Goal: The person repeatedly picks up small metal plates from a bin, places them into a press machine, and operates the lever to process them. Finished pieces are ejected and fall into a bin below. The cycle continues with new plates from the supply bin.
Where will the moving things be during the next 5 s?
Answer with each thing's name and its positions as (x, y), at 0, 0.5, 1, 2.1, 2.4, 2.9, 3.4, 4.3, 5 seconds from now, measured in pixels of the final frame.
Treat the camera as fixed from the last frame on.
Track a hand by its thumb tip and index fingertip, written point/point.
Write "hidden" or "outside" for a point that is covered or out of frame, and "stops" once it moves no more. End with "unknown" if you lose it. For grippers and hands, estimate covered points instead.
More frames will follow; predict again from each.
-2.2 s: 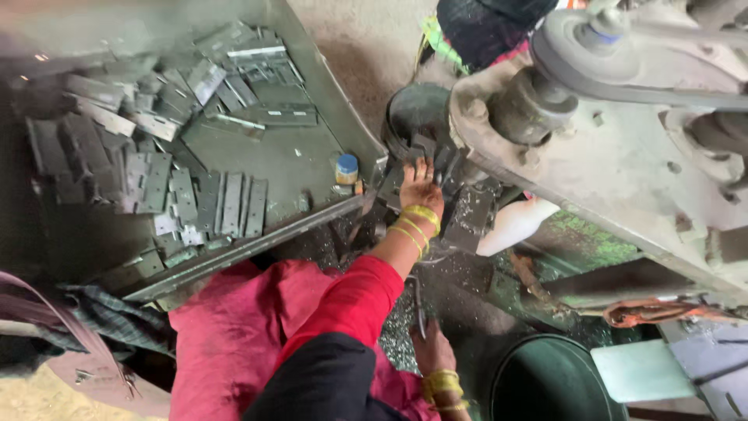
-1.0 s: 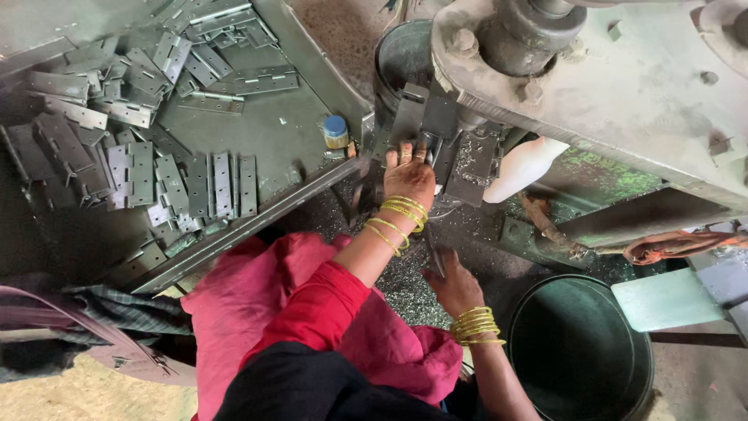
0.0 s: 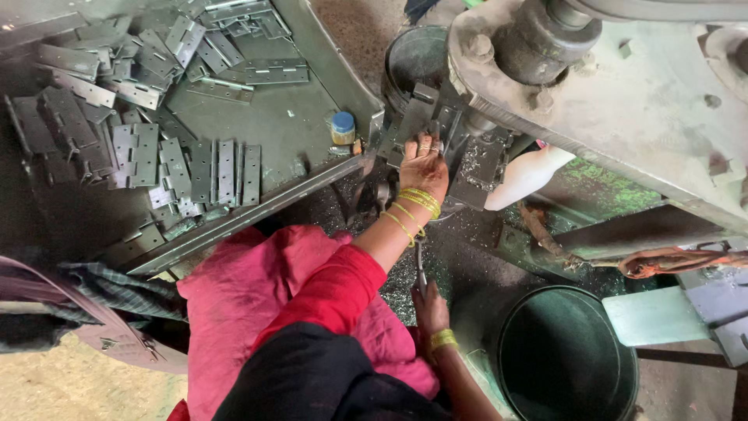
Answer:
bent metal lever handle: (421, 271) (428, 269) (442, 267) (442, 267) (442, 267) (439, 264) (426, 278) (437, 269) (447, 274)
steel hinge plate: (448, 131) (454, 117) (456, 129) (456, 129) (456, 129) (456, 129) (456, 129) hidden hidden
steel hinge plate: (248, 174) (248, 174) (238, 172) (247, 129) (413, 164) (447, 189) (444, 176) (458, 143) (442, 204)
steel hinge plate: (219, 172) (219, 172) (219, 172) (268, 181) (266, 192) stops
left hand: (434, 162)/(434, 147) (449, 148)/(449, 133) (284, 181)/(251, 162) (230, 125)/(215, 115) (382, 179)/(402, 163) (427, 209)/(430, 183) (425, 192)/(430, 170) (436, 172)/(437, 155) (419, 224)/(423, 216)
right hand: (420, 286)/(435, 278) (426, 284)/(436, 286) (448, 273)/(463, 265) (465, 261)/(470, 254) (463, 263)/(468, 254) (447, 268)/(455, 253) (423, 291)/(434, 292) (421, 293)/(431, 293) (464, 267)/(479, 248)

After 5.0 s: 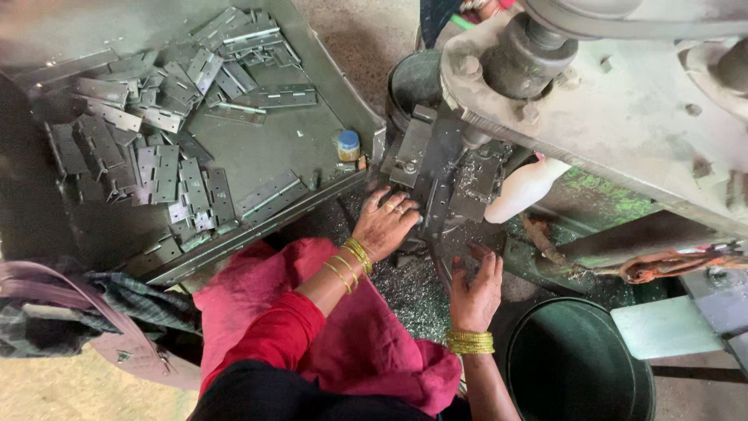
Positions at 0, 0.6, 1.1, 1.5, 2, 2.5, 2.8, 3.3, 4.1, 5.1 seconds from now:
bent metal lever handle: (443, 271) (436, 263) (428, 282) (433, 284) (426, 272) (431, 283) (440, 275) (440, 275) (440, 269) (429, 280)
steel hinge plate: (434, 201) (434, 183) (434, 177) (439, 158) (448, 138) (448, 138) (448, 127) stops
steel hinge plate: (271, 196) (271, 196) (271, 196) (271, 196) (271, 196) (271, 196) (265, 192) (285, 187) (437, 175) (443, 172)
left hand: (416, 224)/(419, 216) (417, 206)/(417, 187) (418, 196)/(417, 186) (425, 186)/(425, 168) (430, 175)/(432, 150) (422, 159)/(421, 146) (315, 182)/(308, 164) (276, 197)/(266, 180) (434, 190)/(431, 179) (433, 194)/(436, 175)
right hand: (459, 264)/(473, 245) (427, 275)/(446, 256) (422, 294)/(431, 293) (423, 293)/(435, 293) (420, 290)/(432, 295) (422, 293)/(433, 295) (449, 277)/(464, 268) (463, 269)/(470, 263) (427, 281)/(445, 268) (427, 291)/(440, 285)

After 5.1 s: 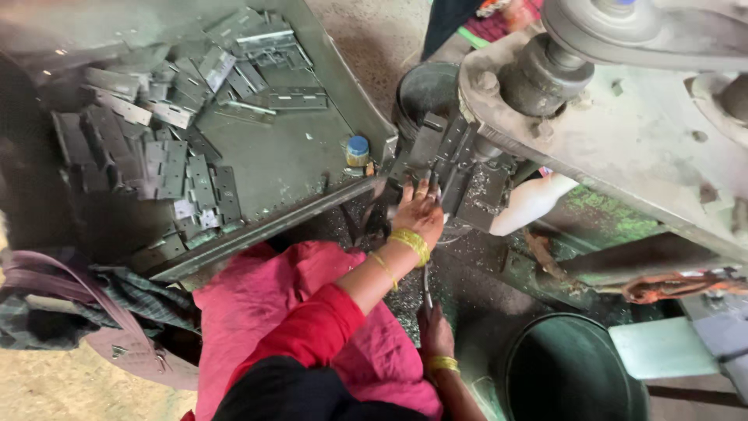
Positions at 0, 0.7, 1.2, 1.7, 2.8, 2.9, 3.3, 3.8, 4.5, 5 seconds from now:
bent metal lever handle: (427, 292) (434, 283) (433, 282) (422, 295) (447, 277) (447, 277) (448, 275) (426, 292) (430, 285) (424, 298)
steel hinge plate: (444, 187) (439, 176) (444, 161) (443, 152) (441, 211) (444, 224) (443, 196) (442, 188) (448, 164) (445, 152)
left hand: (434, 207)/(437, 189) (429, 202)/(431, 182) (428, 195)/(436, 172) (433, 175)/(429, 157) (418, 227)/(423, 211) (430, 214)/(434, 202) (441, 211)/(432, 196) (423, 205)/(423, 185) (432, 188)/(429, 168) (429, 180)/(430, 164)
right hand: (425, 303)/(437, 298) (423, 306)/(440, 304) (422, 304)/(432, 307) (421, 311)/(430, 314) (460, 271)/(470, 255) (459, 269)/(469, 254) (456, 266)/(466, 257) (423, 303)/(432, 306) stops

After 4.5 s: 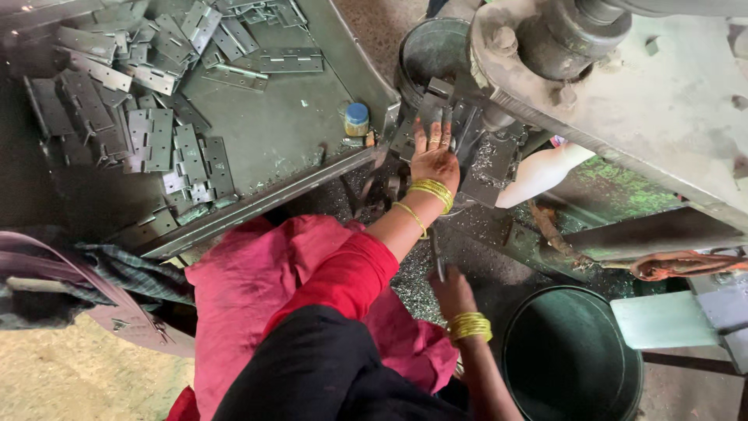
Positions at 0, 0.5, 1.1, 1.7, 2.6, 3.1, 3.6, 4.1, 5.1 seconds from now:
bent metal lever handle: (437, 258) (430, 272) (447, 244) (447, 244) (453, 262) (431, 276) (442, 277) (447, 265) (460, 280)
steel hinge plate: (291, 61) (291, 61) (272, 63) (283, 113) (454, 185) (453, 170) (465, 151) (471, 132) (457, 204)
steel hinge plate: (236, 76) (236, 76) (209, 78) (223, 99) stops
left hand: (444, 158)/(442, 136) (441, 149)/(443, 131) (294, 100)/(272, 71) (269, 110)/(271, 119) (442, 211)/(436, 194) (440, 191)/(443, 173) (442, 185)/(443, 166) (448, 155)/(452, 134) (439, 227)/(440, 199)
right hand: (426, 279)/(437, 281) (429, 278)/(440, 280) (472, 240)/(486, 229) (467, 230)/(470, 221) (446, 266)/(467, 246) (429, 292)/(440, 295) (427, 289)/(439, 293) (428, 290)/(439, 292) (479, 263)/(495, 251)

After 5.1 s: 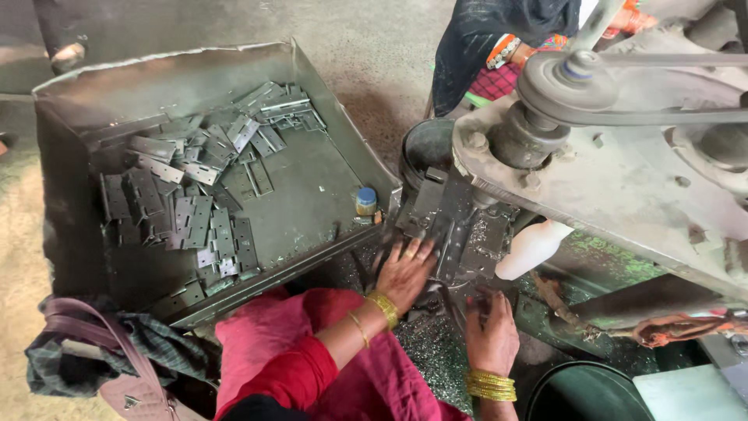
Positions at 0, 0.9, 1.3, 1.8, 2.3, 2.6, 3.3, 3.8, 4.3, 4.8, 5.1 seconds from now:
bent metal lever handle: (457, 319) (445, 316) (442, 325) (440, 316) (431, 326) (447, 322) (451, 315) stops
steel hinge plate: (449, 248) (444, 229) (445, 225) (449, 212) (454, 196) (461, 192) stops
steel hinge plate: (222, 234) (222, 234) (222, 234) (222, 234) (222, 234) (222, 234) (214, 231) (209, 228) (279, 198) (446, 219) (452, 224)
steel hinge plate: (244, 243) (244, 243) (244, 243) (244, 243) (244, 243) (244, 243) (244, 243) (221, 211) (282, 218) (286, 228) (286, 228)
left hand: (436, 272)/(436, 248) (436, 245)/(434, 233) (436, 238)/(436, 232) (436, 237)/(435, 235) (443, 227)/(443, 214) (446, 217)/(440, 193) (244, 222)/(214, 213) (227, 222)/(214, 217) (268, 211)/(270, 211) (435, 249)/(434, 233) (441, 251)/(440, 242)
right hand: (472, 302)/(487, 292) (433, 330)/(451, 317) (430, 342)/(443, 342) (431, 342)/(442, 343) (433, 340)/(447, 337) (433, 345)/(445, 347) (486, 307)/(494, 299) (488, 302)/(496, 298) (483, 312)/(490, 307) (459, 312)/(474, 300) (442, 330)/(458, 320)

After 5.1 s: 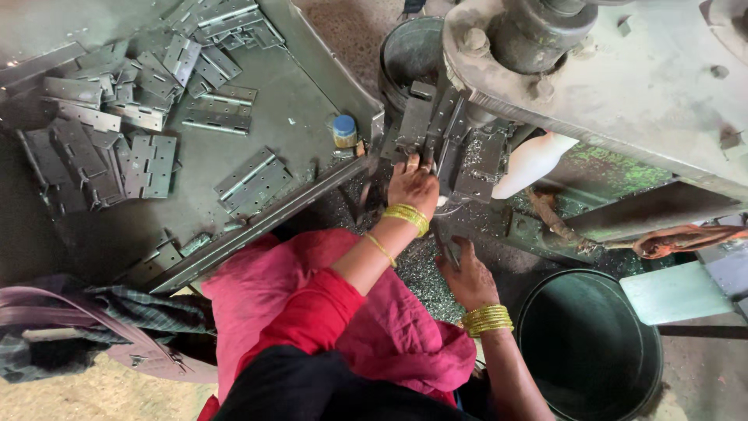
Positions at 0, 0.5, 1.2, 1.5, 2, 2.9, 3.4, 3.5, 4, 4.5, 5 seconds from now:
bent metal lever handle: (445, 248) (443, 249) (437, 271) (432, 273) (450, 255) (454, 254) (441, 255) (429, 259) (434, 267) (441, 268) (452, 262)
steel hinge plate: (438, 156) (444, 143) (450, 134) (452, 119) (442, 186) (450, 161) (440, 149) (437, 147) (445, 142) (453, 131) (467, 116)
left hand: (428, 187)/(427, 176) (430, 172)/(429, 165) (437, 167)/(437, 148) (439, 148)/(434, 132) (429, 199)/(431, 187) (445, 176)/(441, 167) (434, 177)/(431, 174) (426, 178)/(425, 177) (432, 174)/(434, 163) (437, 156)/(433, 128) (409, 158)/(398, 125)
right hand: (433, 266)/(449, 254) (434, 276)/(445, 279) (431, 281)/(442, 285) (430, 283)/(442, 283) (469, 243)/(482, 227) (466, 242)/(474, 232) (432, 271)/(444, 269) (430, 271)/(442, 274) (434, 279)/(445, 276) stops

